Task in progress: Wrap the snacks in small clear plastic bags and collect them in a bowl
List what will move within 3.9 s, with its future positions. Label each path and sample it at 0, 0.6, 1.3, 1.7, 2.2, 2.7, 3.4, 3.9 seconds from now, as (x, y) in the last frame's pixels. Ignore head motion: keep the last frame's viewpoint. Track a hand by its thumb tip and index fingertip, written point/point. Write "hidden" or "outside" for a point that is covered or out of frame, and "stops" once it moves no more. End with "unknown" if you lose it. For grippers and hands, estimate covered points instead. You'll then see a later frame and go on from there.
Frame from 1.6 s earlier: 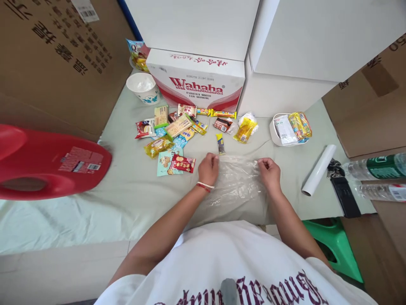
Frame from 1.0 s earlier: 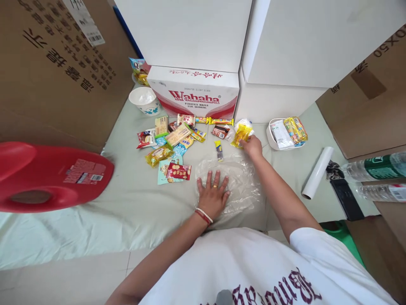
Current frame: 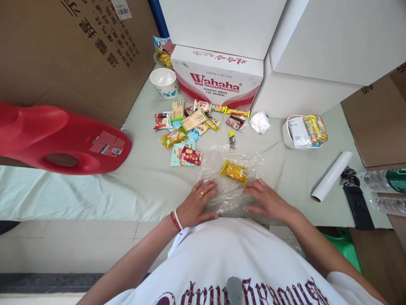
clear plastic wrap sheet: (231, 180) (231, 167) (227, 165) (230, 170) (239, 168) (245, 174) (234, 166) (248, 176)
yellow snack packet: (234, 172) (234, 172) (232, 169) (230, 169) (236, 167) (236, 169) (232, 166) (246, 175)
left hand: (216, 213)/(219, 192) (206, 158)/(203, 151) (223, 172)/(231, 168) (219, 154)/(205, 146) (235, 171)/(240, 167) (237, 176)/(240, 165) (233, 168)/(231, 167) (246, 171)/(243, 167)
right hand: (246, 207)/(241, 193) (255, 157)/(253, 154) (235, 170)/(229, 167) (236, 183)/(229, 179) (239, 180)/(232, 182) (256, 175)/(251, 172) (232, 179)/(231, 163) (249, 173)/(250, 159)

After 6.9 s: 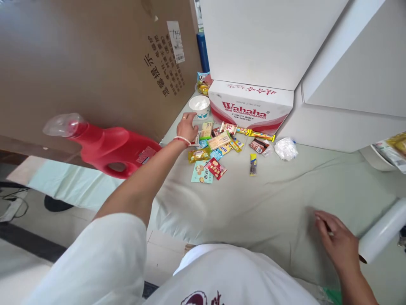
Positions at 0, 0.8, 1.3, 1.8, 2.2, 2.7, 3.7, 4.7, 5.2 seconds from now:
white paper cup with teal print: (200, 107) (189, 105) (244, 173) (255, 198) (253, 196) (254, 200) (395, 164) (382, 152) (382, 152)
crumpled clear plastic wad: (199, 104) (188, 104) (244, 172) (253, 193) (311, 167) (313, 152) stops
clear plastic bowl: (202, 90) (202, 90) (202, 90) (202, 90) (202, 90) (202, 90) (202, 90) (203, 91) (201, 98)
light blue snack packet: (202, 77) (202, 77) (202, 77) (202, 77) (202, 77) (202, 77) (202, 77) (202, 77) (198, 86)
left hand: (196, 127)/(197, 114) (199, 120)/(197, 108) (232, 187)/(238, 186) (243, 214)/(255, 213) (241, 210)/(253, 202) (242, 214)/(251, 214) (238, 212)/(241, 212) (204, 108)/(206, 100) (206, 106)/(207, 108)
right hand: (318, 221)/(314, 214) (327, 245)/(324, 235) (294, 213)/(287, 204) (248, 205)/(249, 198) (307, 165)/(312, 162) (311, 172)/(308, 162) (381, 169)/(386, 167) unknown

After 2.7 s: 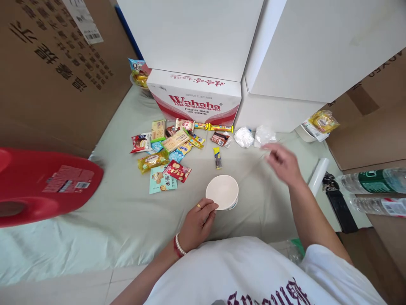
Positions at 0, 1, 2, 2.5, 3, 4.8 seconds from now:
white paper cup with teal print: (222, 193) (316, 136) (309, 128) stops
clear plastic bowl: (141, 84) (141, 84) (141, 84) (141, 93) (134, 141) (292, 148)
light blue snack packet: (136, 66) (136, 66) (135, 65) (132, 77) (115, 113) (225, 156)
left hand: (212, 211)/(220, 208) (209, 210)/(213, 208) (148, 106)/(149, 95) (150, 103)/(153, 104) (134, 159)/(138, 157) unknown
right hand: (264, 155)/(261, 146) (309, 142)/(311, 140) unknown

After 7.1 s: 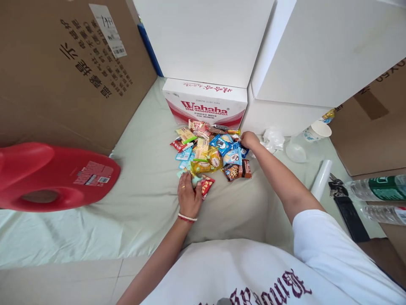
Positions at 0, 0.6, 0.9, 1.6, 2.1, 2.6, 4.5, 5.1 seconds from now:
clear plastic bowl: (298, 150) (298, 150) (298, 150) (298, 150) (301, 160) (278, 175) stops
clear plastic wrap sheet: hidden (260, 138) (257, 171) (222, 216) (208, 218) (226, 218) (220, 215) (214, 213)
left hand: (200, 182)/(193, 172) (205, 177)/(196, 168) (206, 191)/(205, 184) (226, 217)/(219, 223) (208, 231)/(206, 232) (230, 223)/(226, 225) (210, 206)/(206, 211) (204, 212)/(201, 206)
right hand: (242, 140)/(242, 139) (257, 143)/(265, 143) (259, 172)/(260, 171) (228, 225)/(226, 218) (304, 167)/(301, 165) (241, 227)/(237, 221) (312, 160)/(303, 153) (224, 213)/(227, 206)

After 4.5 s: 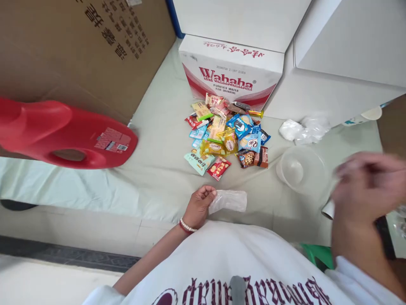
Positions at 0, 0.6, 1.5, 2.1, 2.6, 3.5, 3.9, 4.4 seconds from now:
clear plastic wrap sheet: (228, 201) (223, 196) (229, 194) (240, 202) (230, 202) (228, 201) (242, 195) (235, 195)
left hand: (219, 190)/(214, 194) (212, 195)/(210, 188) (243, 205)/(238, 205) (239, 208)/(238, 209) (220, 211)/(215, 214) (214, 178)/(214, 173) (244, 190)/(238, 192) (202, 179)/(196, 182)
right hand: (360, 162)/(348, 150) (233, 200)/(236, 194) (252, 217)/(249, 219) (252, 201)/(251, 200) (235, 206)/(241, 189) (248, 195)/(249, 197) (249, 204)/(248, 201) (273, 195)/(275, 196)

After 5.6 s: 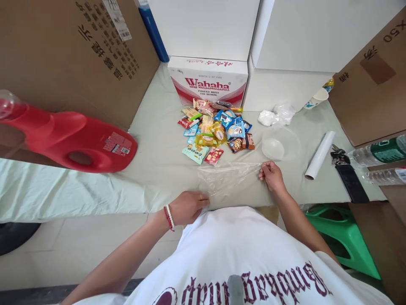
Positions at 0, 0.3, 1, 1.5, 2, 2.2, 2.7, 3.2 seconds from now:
light blue snack packet: (236, 130) (236, 130) (236, 130) (234, 132) (226, 174) (228, 175) stops
clear plastic wrap sheet: (230, 180) (227, 182) (238, 180) (239, 180) (236, 182) (230, 186) (227, 177) (224, 172)
left hand: (203, 209)/(213, 205) (204, 189)/(213, 184) (228, 188)/(227, 170) (227, 191)/(221, 166) (225, 187)/(217, 159) (210, 191)/(213, 174) (200, 196)/(204, 196) (194, 179)/(201, 170)
right hand: (260, 165)/(262, 166) (257, 161)/(254, 157) (239, 182)/(233, 178) (236, 129)/(243, 125) (235, 177)/(231, 175) (245, 186)/(237, 179) (254, 189)/(250, 193) (237, 152)/(235, 148)

